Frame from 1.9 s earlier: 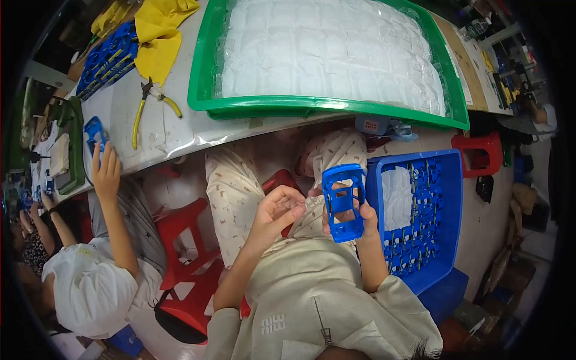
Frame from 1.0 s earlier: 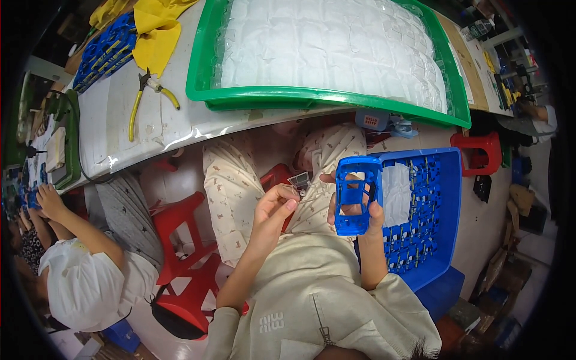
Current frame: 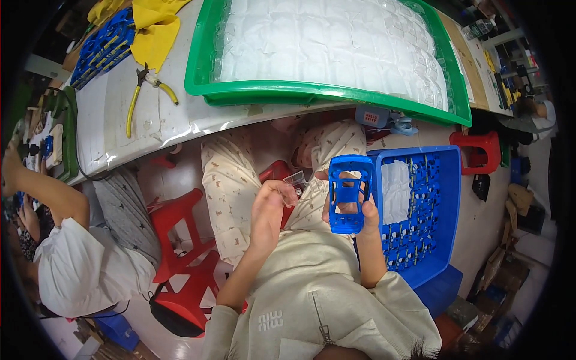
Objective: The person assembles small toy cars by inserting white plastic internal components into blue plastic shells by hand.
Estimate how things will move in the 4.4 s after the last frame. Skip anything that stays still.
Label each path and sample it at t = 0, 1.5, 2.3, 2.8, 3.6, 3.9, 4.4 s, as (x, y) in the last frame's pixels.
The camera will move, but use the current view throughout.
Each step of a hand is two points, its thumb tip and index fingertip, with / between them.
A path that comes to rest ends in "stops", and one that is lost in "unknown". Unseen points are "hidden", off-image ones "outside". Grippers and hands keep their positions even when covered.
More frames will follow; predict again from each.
blue toy car shell: (350, 193) (332, 186) (316, 190) (316, 192) (307, 183) (290, 190) (101, 112)
clear plastic window insert: (293, 184) (334, 203) (318, 190) (318, 192) (308, 184) (292, 193) hidden
left hand: (273, 191)/(283, 192) (326, 225)/(332, 214) (312, 180)/(305, 177) (315, 182)/(309, 178) (315, 183)/(294, 164) (308, 203)/(277, 176) (101, 104)/(93, 110)
right hand: (368, 205)/(331, 172) (358, 186)/(332, 165) (321, 189)/(322, 182) (323, 188)/(321, 183) (321, 195)/(318, 176) (302, 204)/(303, 181) (310, 201)/(316, 174)

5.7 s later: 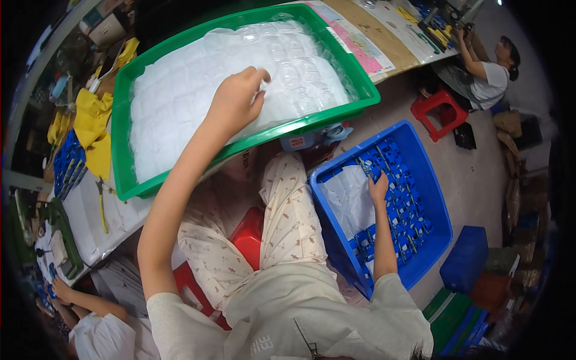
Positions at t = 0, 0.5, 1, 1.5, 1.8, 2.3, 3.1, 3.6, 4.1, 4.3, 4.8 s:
blue toy car shell: (373, 171) (372, 168) (388, 169) (299, 223) (272, 235) (244, 234) (253, 224) (245, 226) (242, 231) (240, 232) (234, 237)
clear plastic window insert: hidden (214, 113) (212, 206) (223, 225) (218, 241) (202, 245) (213, 237) (249, 244) (239, 240) stops
left hand: (256, 90)/(260, 81) (217, 134)/(210, 130) (204, 219)/(203, 214) (216, 236)/(219, 233) (215, 252)/(216, 249) (197, 253)/(193, 249) (219, 259)/(218, 254) (246, 267)/(250, 261) (239, 260)/(241, 252) (239, 261)/(242, 253) (247, 259)/(239, 247)
right hand: (369, 177)/(380, 170) (368, 174)/(379, 170) (381, 173)/(387, 174) (311, 212)/(284, 212) (284, 212)/(249, 231) (259, 218)/(227, 219) (268, 211)/(243, 215) (263, 213)/(239, 214) (258, 220)/(241, 215) (256, 221)/(240, 216) (248, 228)/(235, 220)

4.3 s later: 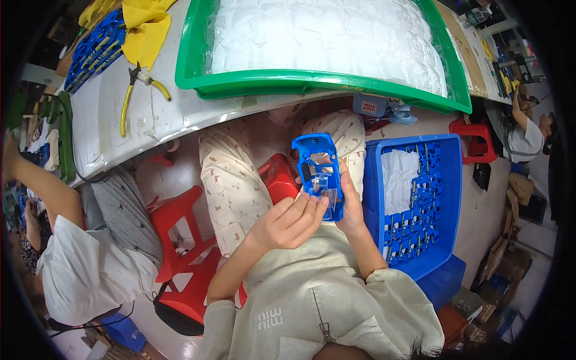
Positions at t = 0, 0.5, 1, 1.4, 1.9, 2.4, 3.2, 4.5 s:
blue toy car shell: (320, 175) (315, 178) (316, 182) (308, 183) (309, 181) (307, 180) (87, 134) (93, 98)
clear plastic window insert: (322, 184) (319, 184) (320, 186) (313, 186) (311, 183) (310, 182) hidden hidden
blue toy car shell: hidden hidden hidden hidden hidden hidden (415, 185) (416, 203)
left hand: (311, 208)/(323, 201) (322, 209)/(322, 192) (293, 201)/(286, 189) (307, 173)/(300, 169) (307, 170)/(297, 164) (302, 169)/(294, 167) (79, 131)/(76, 130) (416, 46)/(408, 39)
right hand: (348, 169)/(322, 157) (343, 173)/(318, 160) (343, 174)/(315, 164) (319, 189)/(312, 167) (317, 175)/(315, 171) (316, 188)/(313, 174) (408, 188)/(416, 187) (433, 199)/(418, 196)

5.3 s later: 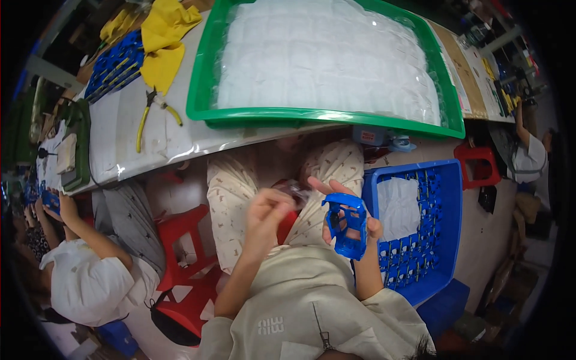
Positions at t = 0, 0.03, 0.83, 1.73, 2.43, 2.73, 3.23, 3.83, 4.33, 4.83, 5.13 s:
blue toy car shell: (347, 224) (341, 224) (322, 213) (325, 217) (322, 203) (317, 200) (319, 201) (316, 201) (314, 207) (305, 207) (304, 211)
clear plastic window insert: (293, 193) (283, 186) (281, 202) (279, 199) (257, 177) (249, 169) (253, 165) (307, 222) (314, 216) (308, 209) (308, 214)
left hand: (285, 205)/(281, 195) (270, 203)/(265, 197) (276, 216)/(278, 209) (275, 216)/(277, 203) (257, 197)/(262, 194) (246, 188)/(258, 184) (247, 183)/(251, 178) (295, 238)/(299, 235) (299, 237)/(306, 232) (314, 237)/(312, 219) (303, 224)/(290, 201)
right hand: (378, 220)/(330, 179) (371, 220)/(324, 180) (343, 200)/(304, 188) (347, 205)/(307, 191) (338, 188)/(312, 188) (334, 188)/(309, 186) (336, 190)/(312, 187) (335, 190)/(310, 185) (332, 197)/(314, 186) (322, 199)/(308, 191) (321, 201)/(306, 194)

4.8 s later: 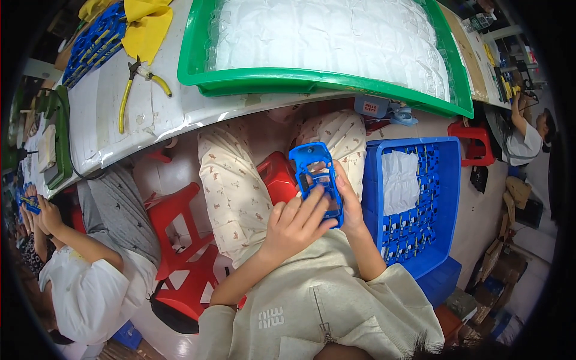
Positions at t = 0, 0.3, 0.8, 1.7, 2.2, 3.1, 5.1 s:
blue toy car shell: (317, 183) (316, 188) (307, 188) (308, 187) (301, 185) (296, 181) (85, 126)
clear plastic window insert: (320, 184) (321, 190) (310, 188) (309, 187) (304, 184) (300, 184) hidden
left hand: (326, 215)/(325, 197) (316, 202)/(303, 177) (302, 175)/(294, 172) (306, 177)/(306, 175) (300, 175)/(298, 171) (294, 168)/(285, 163) (91, 113)/(76, 118)
right hand: (337, 175)/(319, 165) (336, 177)/(317, 168) (311, 185)/(311, 178) (315, 182)/(311, 175) (310, 179)/(312, 175) (307, 191)/(301, 176) (330, 180)/(340, 153)

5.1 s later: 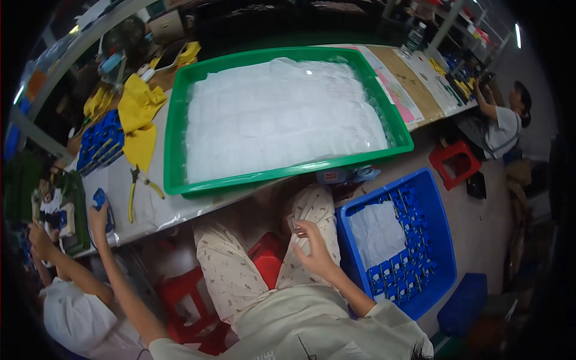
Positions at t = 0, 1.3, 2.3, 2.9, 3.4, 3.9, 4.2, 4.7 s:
blue toy car shell: hidden (386, 273) (387, 234) (346, 231) (339, 233) (311, 231) (298, 237) (296, 240)
clear plastic window insert: hidden hidden hidden hidden hidden (196, 224) (245, 238) (232, 229)
left hand: (106, 199)/(93, 200) (341, 133)/(342, 123) (348, 133)/(347, 117) (331, 110)/(335, 101) (334, 120)/(337, 110) (210, 240)/(211, 229) (251, 263)/(255, 249) (234, 245)/(233, 244)
right hand: (295, 247)/(298, 224) (384, 280)/(394, 273) (384, 242)/(394, 240) (357, 237)/(354, 227) (351, 238)/(347, 227) (326, 228)/(313, 221) (311, 229)/(292, 223) (310, 231)/(291, 227)

